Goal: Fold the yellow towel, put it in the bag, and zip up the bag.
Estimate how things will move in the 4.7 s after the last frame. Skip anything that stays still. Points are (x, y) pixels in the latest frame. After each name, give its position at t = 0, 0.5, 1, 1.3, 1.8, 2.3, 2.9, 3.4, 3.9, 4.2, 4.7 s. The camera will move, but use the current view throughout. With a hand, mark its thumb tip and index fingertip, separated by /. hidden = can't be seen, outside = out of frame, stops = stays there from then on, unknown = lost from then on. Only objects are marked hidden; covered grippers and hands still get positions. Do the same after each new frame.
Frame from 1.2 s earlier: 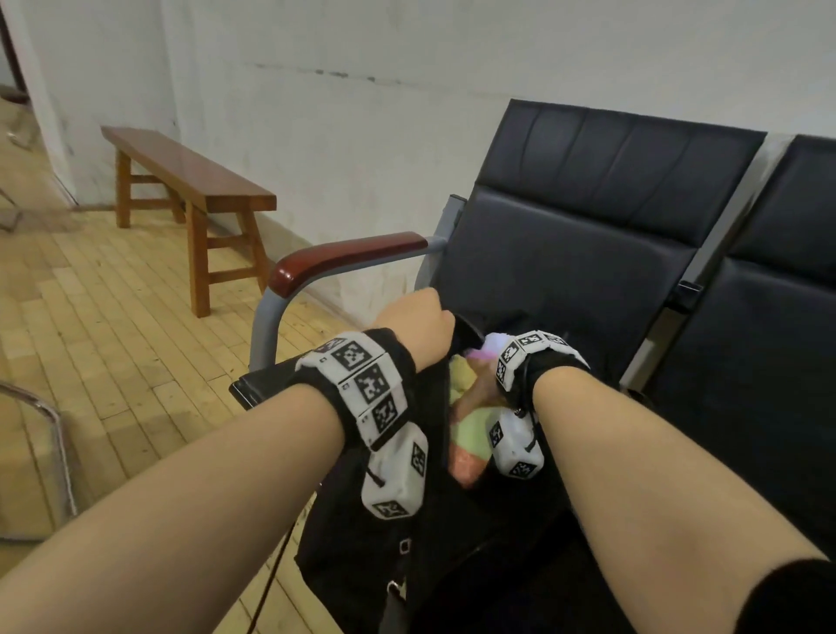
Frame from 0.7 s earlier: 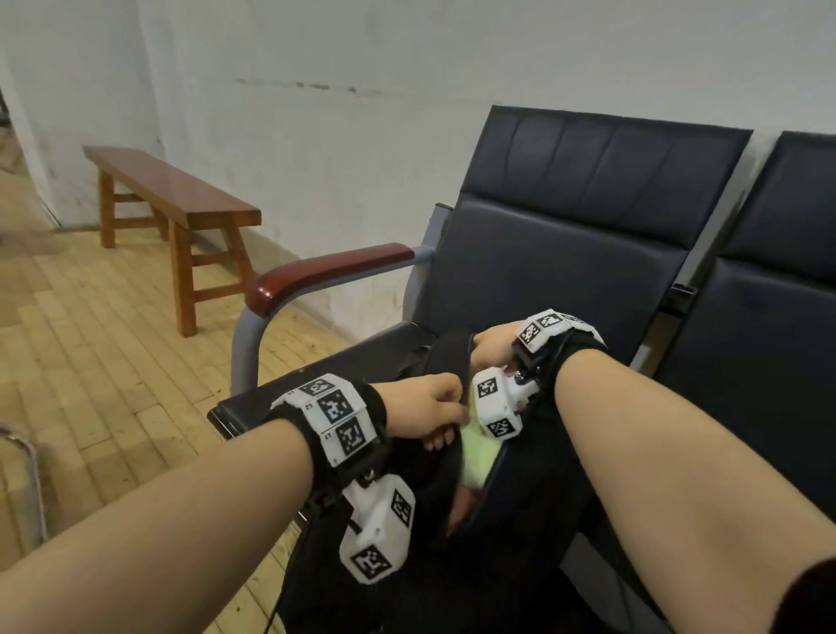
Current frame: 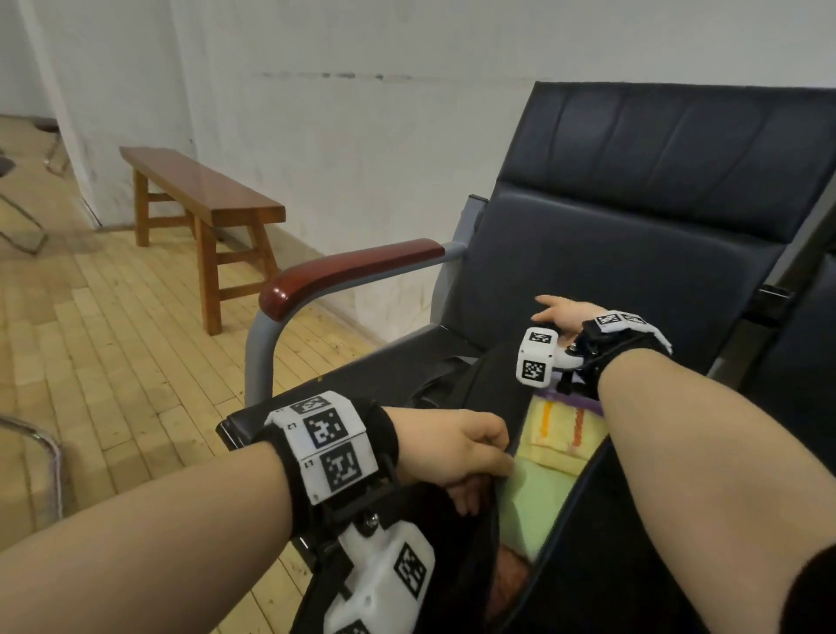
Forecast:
black duffel bag: (549, 549) (557, 557) (520, 578) (528, 633) outside outside outside outside outside outside outside
left hand: (510, 463)/(494, 459) (527, 467)/(512, 473) (518, 531)/(516, 542) (510, 552)/(531, 546) outside outside outside outside outside outside (514, 559)/(443, 539)
right hand: (530, 320)/(541, 305) (589, 328)/(583, 341) (589, 370)/(588, 356) (547, 410)/(556, 411) outside outside/(454, 607) outside unknown

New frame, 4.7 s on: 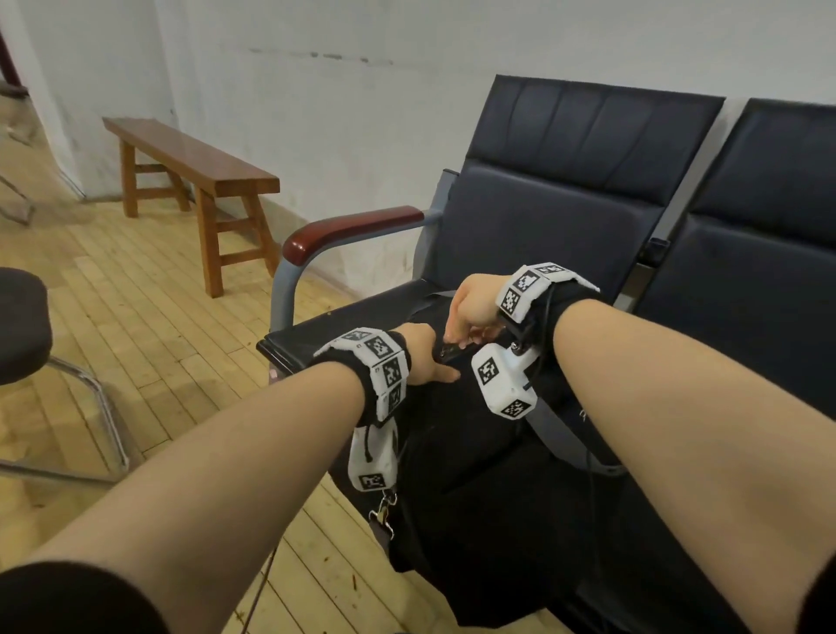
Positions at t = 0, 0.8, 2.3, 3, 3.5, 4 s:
black duffel bag: (483, 451) (494, 414) (523, 358) (554, 325) (558, 325) (547, 316)
left hand: (462, 371)/(424, 367) (514, 293)/(484, 309) (551, 282)/(514, 278) (547, 309)/(530, 300) (566, 286)/(547, 298) (555, 273)/(545, 265)
right hand: (455, 339)/(456, 342) (524, 295)/(529, 292) (547, 269)/(549, 273) (564, 267)/(569, 274) (562, 274)/(564, 277) (555, 283)/(553, 285)

